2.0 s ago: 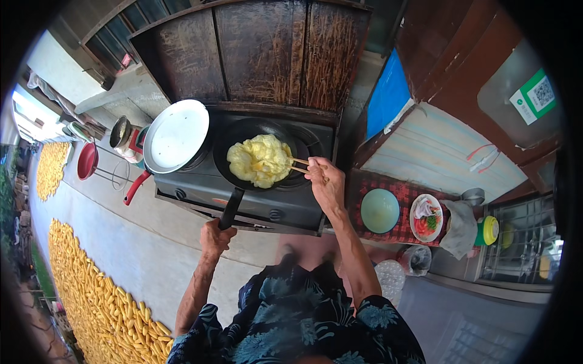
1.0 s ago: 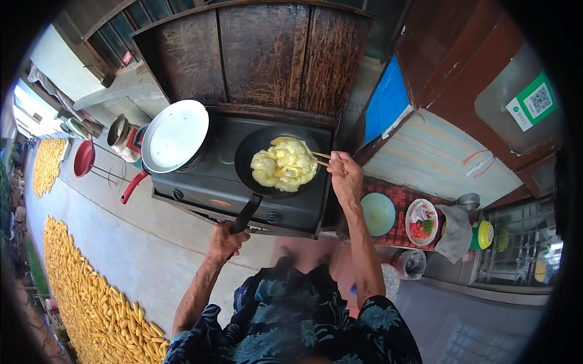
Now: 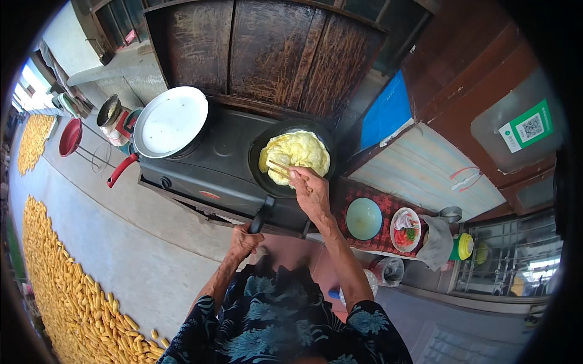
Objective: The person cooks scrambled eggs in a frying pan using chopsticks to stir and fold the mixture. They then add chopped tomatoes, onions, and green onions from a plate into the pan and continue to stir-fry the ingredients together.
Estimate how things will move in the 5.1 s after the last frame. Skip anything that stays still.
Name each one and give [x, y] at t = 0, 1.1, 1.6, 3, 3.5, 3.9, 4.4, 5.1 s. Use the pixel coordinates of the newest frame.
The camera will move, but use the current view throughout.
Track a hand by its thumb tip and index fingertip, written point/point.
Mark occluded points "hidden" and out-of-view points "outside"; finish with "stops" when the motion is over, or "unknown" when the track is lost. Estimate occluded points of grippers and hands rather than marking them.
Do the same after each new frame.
pair of wooden chopsticks: [283, 170] [295, 176] [312, 184] [341, 167] [345, 159] [310, 180] [313, 166] [320, 166]
pale green bowl: [363, 218] [363, 218] [363, 218] [366, 217] [327, 226] [279, 181] [309, 161] [324, 166]
scrambled eggs: [295, 156] [292, 149] [286, 153] [311, 157] [311, 157] [302, 154] [305, 146] [310, 143]
left hand: [261, 236]/[259, 237] [259, 229]/[254, 229] [251, 228]/[246, 226] [340, 210]/[342, 204] [294, 237]/[293, 218] [249, 196]/[228, 175] [286, 181]/[280, 150] [291, 183]/[293, 151]
right hand: [293, 174]/[291, 170] [303, 185]/[303, 177] [327, 190]/[324, 184] [361, 169]/[351, 162] [367, 159]/[355, 156] [317, 175]/[312, 175] [321, 162]/[316, 164] [327, 162]/[322, 164]

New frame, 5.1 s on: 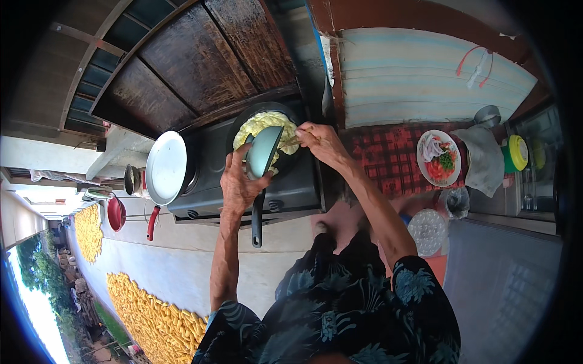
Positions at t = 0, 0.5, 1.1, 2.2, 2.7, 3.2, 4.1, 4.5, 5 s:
pale green bowl: [264, 152] [269, 149] [271, 148] [270, 147] [272, 148] [274, 146] stops

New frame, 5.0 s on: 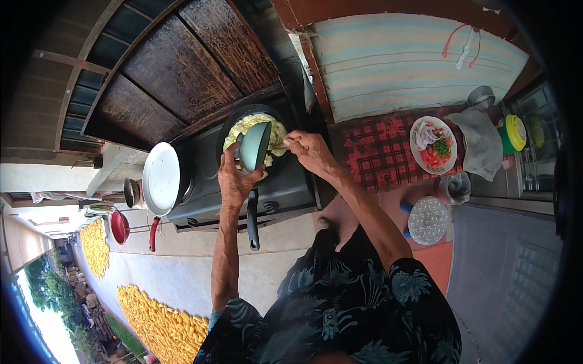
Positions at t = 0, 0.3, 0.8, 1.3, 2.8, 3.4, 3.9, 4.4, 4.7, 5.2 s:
pair of wooden chopsticks: [281, 146] [280, 146] [280, 147] [282, 147] [281, 148] [280, 150] [275, 150] [275, 144] [272, 137] [278, 149]
pale green bowl: [254, 147] [255, 146] [257, 144] [247, 137] [218, 141] [211, 147] [211, 139] [221, 174] [307, 183] [386, 158]
scrambled eggs: [258, 122] [258, 122] [258, 122] [258, 122] [256, 144] [254, 145] [253, 146] [253, 139] [250, 147] [250, 147]
left hand: [262, 167]/[240, 144] [263, 165]/[241, 141] [264, 164]/[241, 141] [254, 157]/[230, 137] [229, 150]/[208, 137] [221, 157]/[199, 144] [229, 148]/[207, 139] [220, 185]/[214, 179] [295, 196]/[298, 187] [368, 170]/[362, 163]
right hand: [286, 141]/[287, 143] [286, 142]/[286, 144] [286, 143]/[286, 143] [287, 144]/[289, 145] [286, 149]/[286, 148] [285, 150]/[285, 150] [282, 149]/[282, 147] [281, 143]/[280, 140] [280, 135]/[278, 132] [286, 138]/[284, 140]

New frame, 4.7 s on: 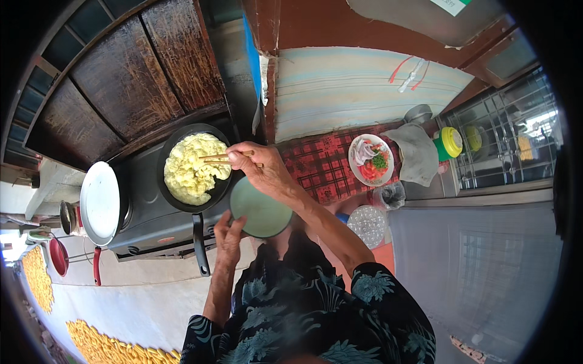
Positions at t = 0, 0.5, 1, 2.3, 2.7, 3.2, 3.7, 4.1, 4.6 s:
pair of wooden chopsticks: [223, 158] [227, 171] [217, 177] [201, 180] [222, 147] [232, 142] [222, 139] stops
pale green bowl: [261, 206] [331, 175] stops
scrambled eggs: [196, 167] [196, 167] [191, 169] [169, 171] [181, 175] [191, 174] [195, 170] [190, 173] [195, 170]
left hand: [243, 217]/[244, 208] [310, 187]/[304, 180] [212, 242]/[201, 243] [204, 244]/[199, 239] [210, 249]/[206, 246] [213, 248]/[209, 249] stops
right hand: [232, 157]/[229, 154] [236, 160]/[232, 161] [222, 166]/[222, 168] [211, 169]/[208, 167] [235, 135]/[235, 134] [244, 126]/[242, 129] [236, 115]/[232, 123] [244, 109]/[240, 115] [240, 114]/[237, 123]

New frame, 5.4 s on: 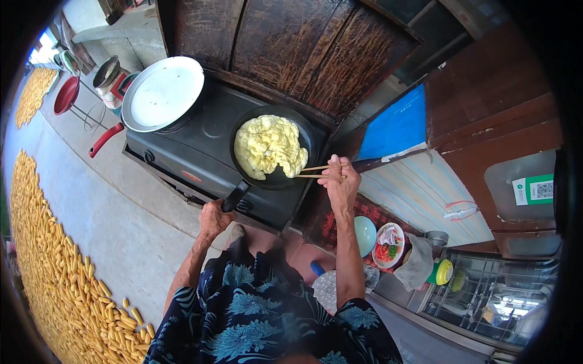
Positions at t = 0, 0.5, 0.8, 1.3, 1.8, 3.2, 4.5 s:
pair of wooden chopsticks: [317, 172] [305, 173] [252, 178] [245, 168] [242, 154] [305, 184] [307, 173]
scrambled eggs: [270, 146] [268, 145] [269, 146] [271, 145] [272, 144] [279, 149] [279, 153]
left hand: [231, 215]/[227, 210] [232, 213]/[229, 209] [231, 213]/[229, 210] [233, 214]/[230, 210] [233, 213]/[230, 209] [220, 208]/[218, 198] [213, 196]/[213, 180]
right hand: [334, 155]/[328, 164] [327, 172]/[320, 169] [262, 189]/[261, 181] [244, 187]/[246, 180] [245, 168]/[246, 159] [338, 188]/[329, 183] [335, 179]/[328, 175]

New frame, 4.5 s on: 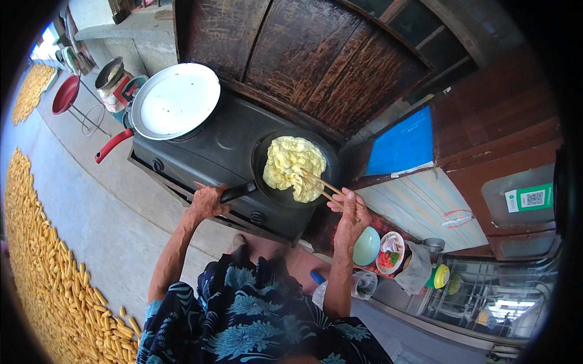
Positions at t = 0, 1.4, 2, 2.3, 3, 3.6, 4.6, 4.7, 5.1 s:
pair of wooden chopsticks: [325, 187] [343, 190] [341, 188] [341, 189] [340, 189] [341, 196] [337, 191] [336, 189] [332, 183]
left hand: [226, 207]/[226, 191] [250, 287]/[251, 276] [248, 292]/[244, 285] [250, 291]/[246, 284] [248, 294]/[243, 287] [232, 299]/[228, 293] [230, 205]/[216, 192] [233, 207]/[222, 202] [234, 219]/[229, 215]
right hand: [352, 193]/[344, 189] [372, 195]/[364, 190] [368, 188]/[359, 183] [368, 189]/[359, 184] [362, 188]/[353, 183] [367, 200]/[357, 195] [363, 194]/[355, 193] [362, 191]/[353, 190] [362, 185]/[351, 185]

